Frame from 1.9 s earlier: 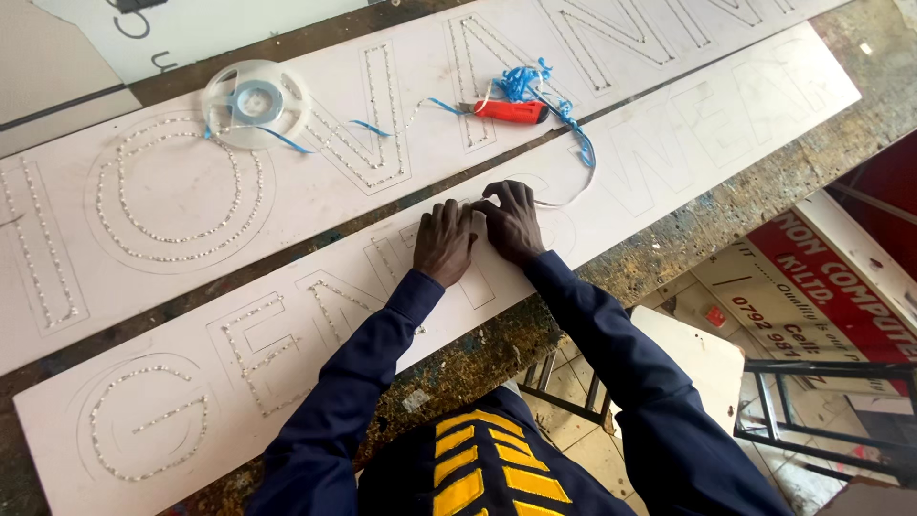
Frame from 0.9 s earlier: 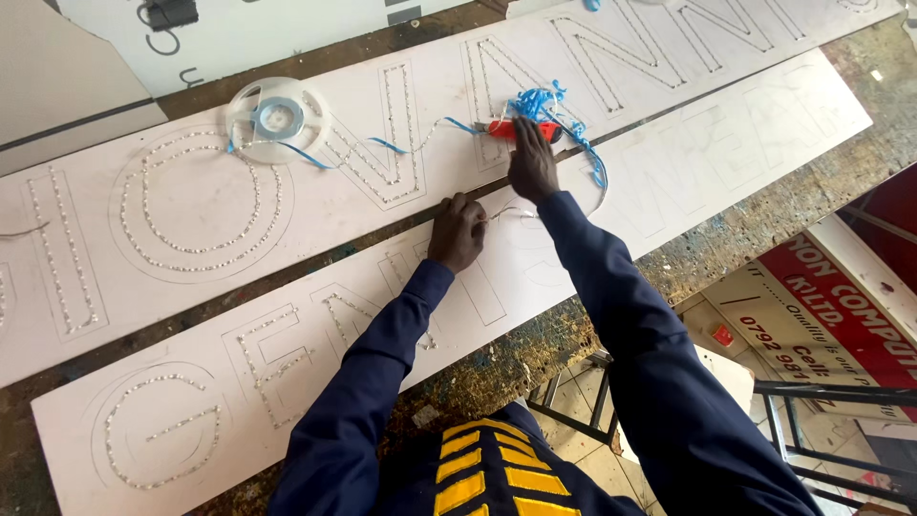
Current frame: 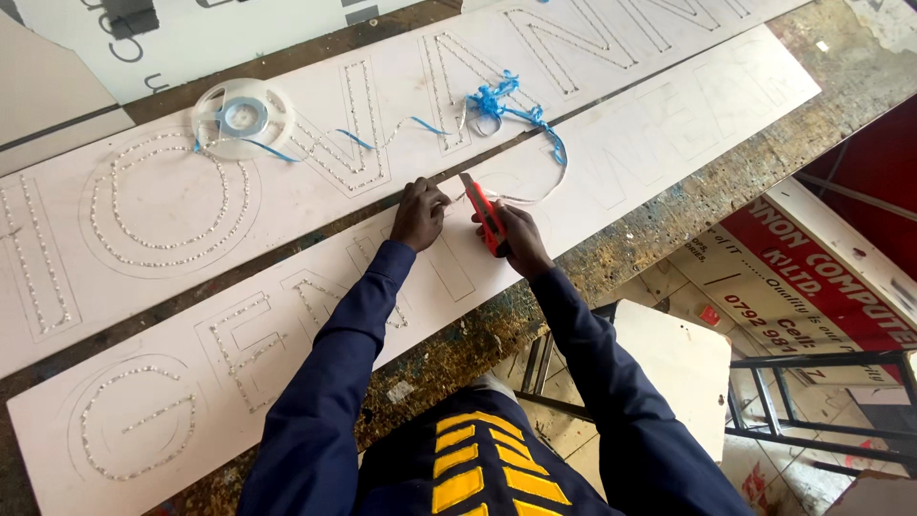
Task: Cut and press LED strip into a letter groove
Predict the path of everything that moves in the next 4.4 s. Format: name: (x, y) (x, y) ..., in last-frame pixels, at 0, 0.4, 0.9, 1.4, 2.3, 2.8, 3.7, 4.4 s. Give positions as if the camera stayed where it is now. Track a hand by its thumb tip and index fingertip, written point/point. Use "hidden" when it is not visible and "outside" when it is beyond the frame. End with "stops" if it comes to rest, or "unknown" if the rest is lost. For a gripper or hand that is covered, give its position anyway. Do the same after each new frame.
red utility knife: (484, 214) (484, 212) (474, 172) (473, 173) (501, 179) (478, 217) stops
right hand: (495, 199)/(480, 205) (485, 217)/(484, 201) (465, 192)/(477, 164) (464, 197)/(476, 168) (488, 193)/(506, 164) (480, 240)/(486, 205) (479, 243)/(480, 213) (480, 246)/(480, 219)

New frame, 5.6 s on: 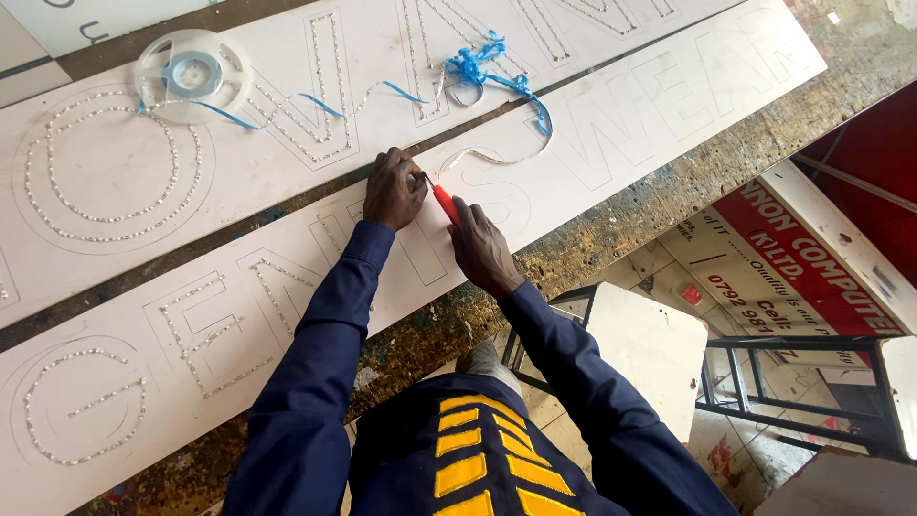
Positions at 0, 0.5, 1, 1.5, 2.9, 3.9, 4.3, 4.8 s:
red utility knife: (447, 206) (443, 202) (442, 201) (443, 203) (457, 151) (466, 148) stops
left hand: (420, 177)/(418, 179) (422, 178)/(419, 181) (421, 177)/(418, 180) (419, 178)/(419, 178) (423, 175)/(422, 142) (440, 146)/(434, 127) (440, 149)/(451, 142) (435, 188)/(440, 192)
right hand: (450, 229)/(451, 200) (448, 226)/(448, 198) (444, 226)/(447, 199) (445, 228)/(449, 198) (458, 175)/(465, 139) (459, 164)/(467, 138) (465, 165)/(473, 141) (466, 166)/(476, 142)

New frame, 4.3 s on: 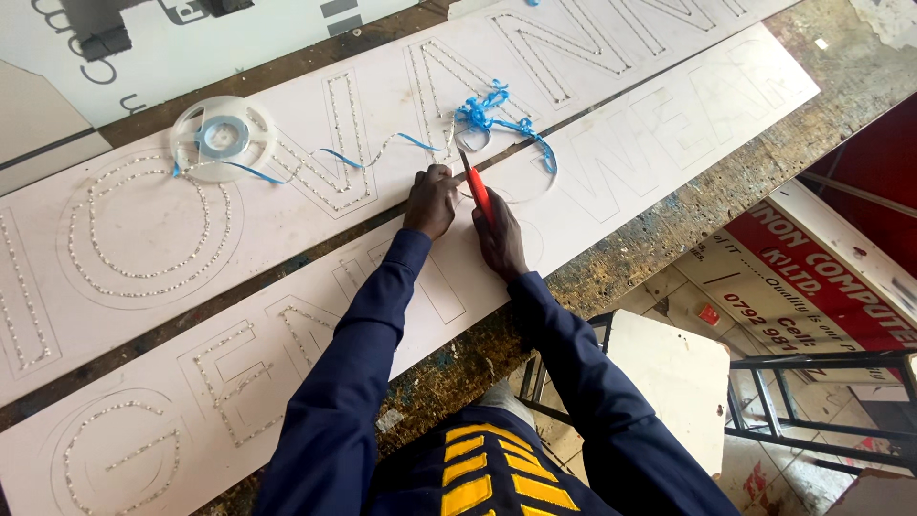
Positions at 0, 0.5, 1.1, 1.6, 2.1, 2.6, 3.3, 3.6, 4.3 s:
red utility knife: (479, 191) (480, 190) (438, 168) (429, 185) (437, 184) stops
white LED strip with blue backing: (555, 171) (544, 173) (534, 181) (534, 185) (539, 182) (544, 179) (524, 185) (526, 178) (526, 171)
left hand: (449, 193)/(459, 185) (447, 231)/(452, 235) (449, 251)/(456, 242) (436, 240)/(444, 225) (433, 232)/(430, 210) (422, 229)/(416, 203) (398, 241)/(401, 232) (402, 242)/(405, 224) (399, 227)/(396, 224)
right hand: (475, 209)/(480, 186) (475, 210)/(484, 187) (443, 185)/(446, 153) (444, 209)/(441, 173) (435, 231)/(430, 216) (435, 232)/(436, 229) (421, 240)/(419, 237) (419, 238)/(415, 235) (413, 234)/(404, 232)

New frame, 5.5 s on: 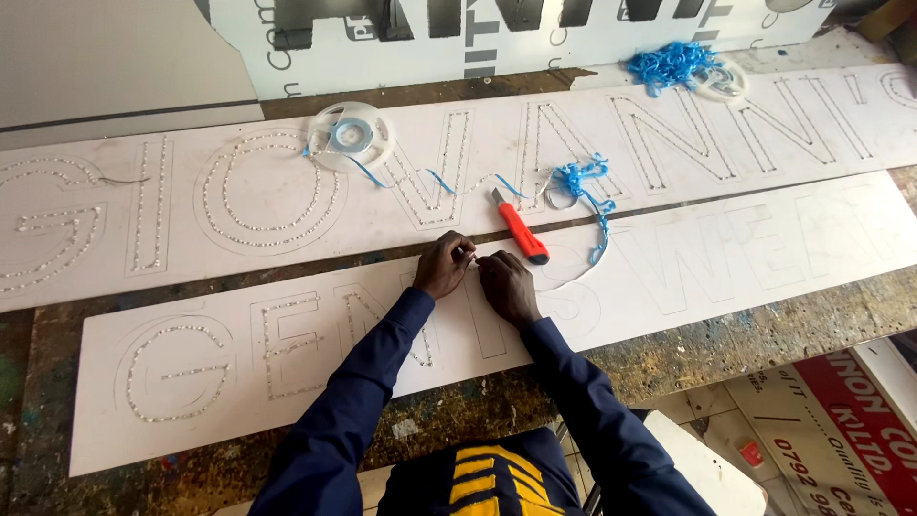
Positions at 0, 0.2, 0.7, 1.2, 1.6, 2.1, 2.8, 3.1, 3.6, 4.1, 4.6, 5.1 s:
right hand: (482, 267)/(479, 263) (481, 267)/(478, 263) (480, 266)/(478, 263) (479, 266)/(475, 262) (479, 267)/(475, 263) (479, 267)/(476, 263) (479, 267)/(476, 262) (479, 268)/(476, 263) (481, 268)/(478, 264) (491, 280)/(487, 271) (488, 305)/(483, 293) (486, 305)/(483, 297)

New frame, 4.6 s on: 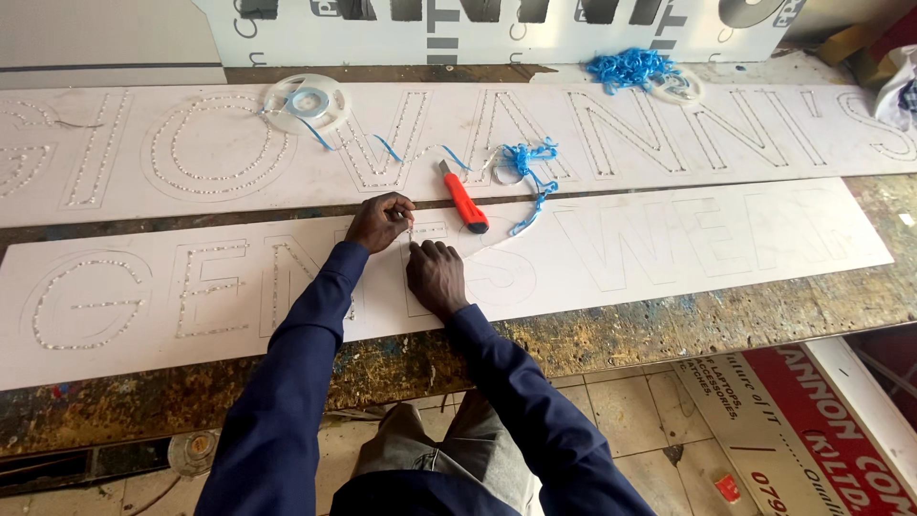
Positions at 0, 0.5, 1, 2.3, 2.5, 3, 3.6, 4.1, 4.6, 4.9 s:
white LED strip with blue backing: (536, 212) (527, 217) (521, 217) (514, 216) (511, 216) (503, 221) (502, 226) (499, 232) (512, 235) (511, 235)
left hand: (410, 224)/(413, 211) (407, 219)/(412, 209) (405, 223)/(408, 207) (395, 220)/(405, 220) (394, 220)/(404, 220) (395, 222)/(405, 220) (409, 225)/(409, 218) (397, 212)/(406, 208) (418, 210)/(421, 215) (411, 238)/(427, 233)

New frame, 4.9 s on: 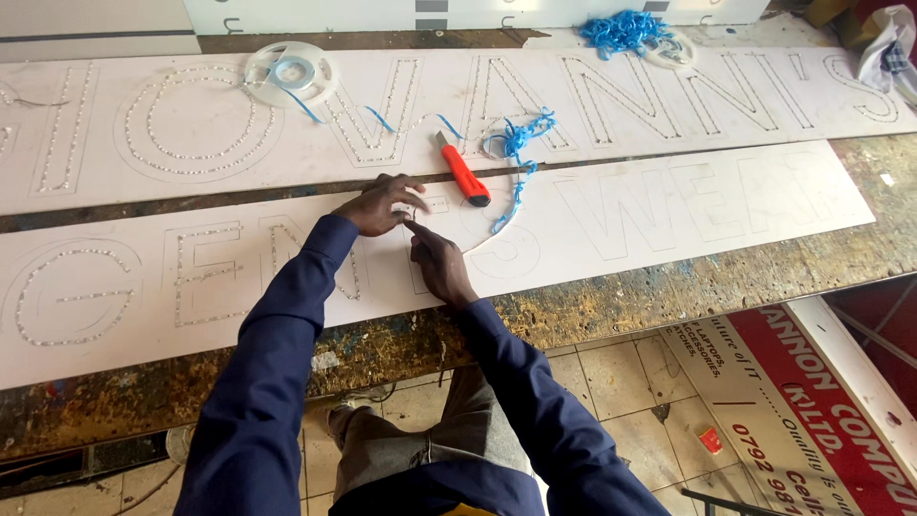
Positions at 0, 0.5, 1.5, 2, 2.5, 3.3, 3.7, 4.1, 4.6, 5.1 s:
left hand: (410, 217)/(426, 210) (402, 208)/(405, 194) (409, 201)/(410, 196) (412, 199)/(411, 187) (412, 206)/(411, 200) (417, 218)/(413, 202) (418, 217)/(412, 199) (418, 215)/(410, 199) (426, 234)/(417, 209) (420, 244)/(413, 210)
right hand: (416, 238)/(406, 217) (423, 243)/(421, 219) (416, 244)/(411, 226) (418, 245)/(412, 227) (422, 242)/(414, 231) (418, 256)/(411, 240) (417, 266)/(414, 245) (419, 276)/(416, 256) (421, 282)/(415, 260) (420, 284)/(413, 260)

